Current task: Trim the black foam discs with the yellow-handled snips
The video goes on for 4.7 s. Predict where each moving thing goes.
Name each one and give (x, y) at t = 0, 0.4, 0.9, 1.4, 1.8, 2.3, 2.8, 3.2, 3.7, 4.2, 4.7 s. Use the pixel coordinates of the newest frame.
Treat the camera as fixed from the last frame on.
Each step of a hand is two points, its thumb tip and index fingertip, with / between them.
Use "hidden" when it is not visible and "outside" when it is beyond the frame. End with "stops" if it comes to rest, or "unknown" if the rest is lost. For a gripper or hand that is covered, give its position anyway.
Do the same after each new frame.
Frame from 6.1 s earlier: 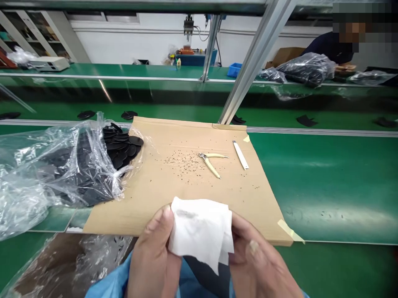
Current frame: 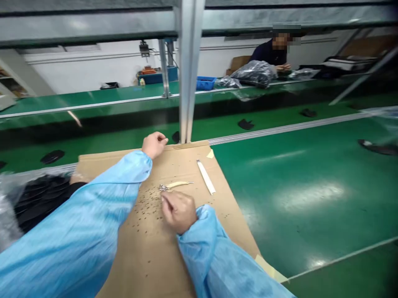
yellow-handled snips: (172, 187) (172, 187) (172, 187) (172, 187) (172, 187) (165, 182) (151, 198) (152, 199) (160, 191) (148, 207) (148, 209)
curved black piece with stem: (176, 137) (176, 134) (131, 173) (125, 201) (110, 197) (107, 199) (112, 201) (113, 201) (112, 192) (109, 210) (110, 216)
left hand: (166, 140)/(164, 140) (178, 139)/(173, 132) (133, 171)/(131, 165) (112, 202)/(125, 189) (108, 190)/(120, 185) (113, 196)/(114, 193) (118, 201)/(118, 196) (118, 201)/(118, 198) (111, 198)/(111, 187) (113, 201)/(119, 190) (114, 205)/(124, 194)
right hand: (165, 199)/(160, 198) (165, 201)/(163, 204) (171, 194)/(165, 191) (133, 197)/(142, 192) (150, 187)/(156, 179) (163, 190)/(161, 176) (137, 208)/(139, 190) (139, 207)/(138, 194) (142, 203)/(144, 191) (128, 223)/(128, 207) (129, 227)/(127, 212)

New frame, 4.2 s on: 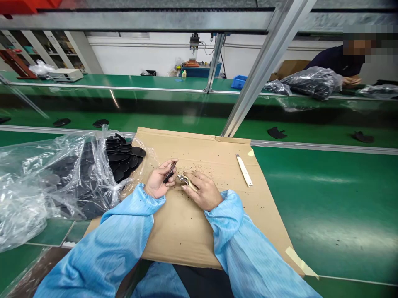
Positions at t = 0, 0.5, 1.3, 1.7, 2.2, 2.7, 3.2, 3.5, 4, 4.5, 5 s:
yellow-handled snips: (188, 182) (185, 185) (200, 173) (210, 172) stops
curved black piece with stem: (170, 172) (172, 176) (176, 169) (175, 166) (174, 163) (172, 165) (177, 174) stops
black oval foam disc: hidden hidden hidden hidden (116, 168) (200, 167) (188, 173) (186, 172) (185, 173) (183, 173) (183, 176)
right hand: (184, 186)/(182, 175) (182, 189)/(180, 179) (195, 175)/(199, 165) (133, 171)/(126, 171) (128, 163)/(126, 162) (198, 163)/(204, 160) (187, 171)/(190, 164) (187, 172)/(189, 162) (186, 172)/(188, 162) (186, 173)/(189, 174) (184, 177)/(191, 188)

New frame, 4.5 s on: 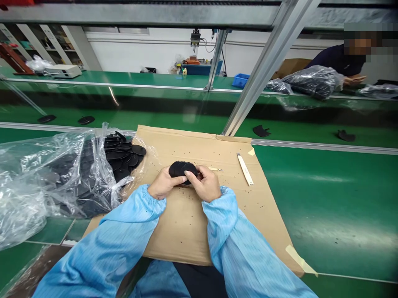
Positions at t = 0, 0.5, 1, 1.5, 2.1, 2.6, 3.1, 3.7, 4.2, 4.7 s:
yellow-handled snips: (211, 170) (211, 170) (211, 170) (211, 170) (198, 163) (207, 166) (204, 166) stops
curved black piece with stem: (175, 172) (177, 174) (182, 169) (182, 172) (171, 164) (175, 167) (178, 168) (172, 162) (171, 162) (167, 152)
black oval foam disc: (185, 171) (185, 174) (181, 167) (181, 170) (170, 163) (175, 168) (178, 169) (170, 161) (170, 161) (171, 152)
left hand: (188, 178)/(188, 168) (188, 183)/(190, 176) (182, 171)/(184, 167) (183, 170)/(185, 169) (172, 163)/(175, 160) (178, 168)/(172, 165) (173, 172)/(174, 173) (170, 165)/(172, 155) (169, 165)/(172, 156) (176, 152)/(172, 143)
right hand: (187, 172)/(191, 173) (186, 176)/(192, 187) (187, 175)/(185, 166) (189, 173)/(184, 169) (196, 168)/(196, 157) (199, 164)/(202, 157) stops

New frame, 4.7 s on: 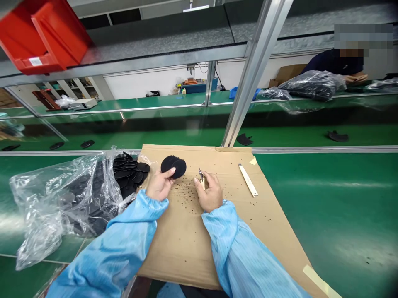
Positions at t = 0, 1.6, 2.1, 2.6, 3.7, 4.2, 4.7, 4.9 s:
yellow-handled snips: (203, 179) hidden hidden (188, 189) (194, 189) stops
curved black piece with stem: (170, 167) (160, 141) stops
black oval foam disc: (174, 167) (160, 142) stops
curved black piece with stem: (245, 140) (277, 135) (188, 174) (167, 182) stops
left hand: (175, 167)/(171, 159) (269, 138)/(263, 137) (184, 172)/(180, 166) (171, 173)/(170, 174) (176, 180)/(171, 176) stops

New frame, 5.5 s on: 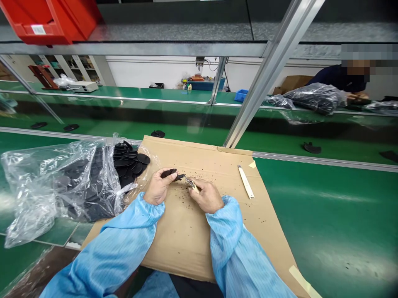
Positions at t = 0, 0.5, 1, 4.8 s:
yellow-handled snips: (193, 186) (194, 185) (188, 186) (193, 177)

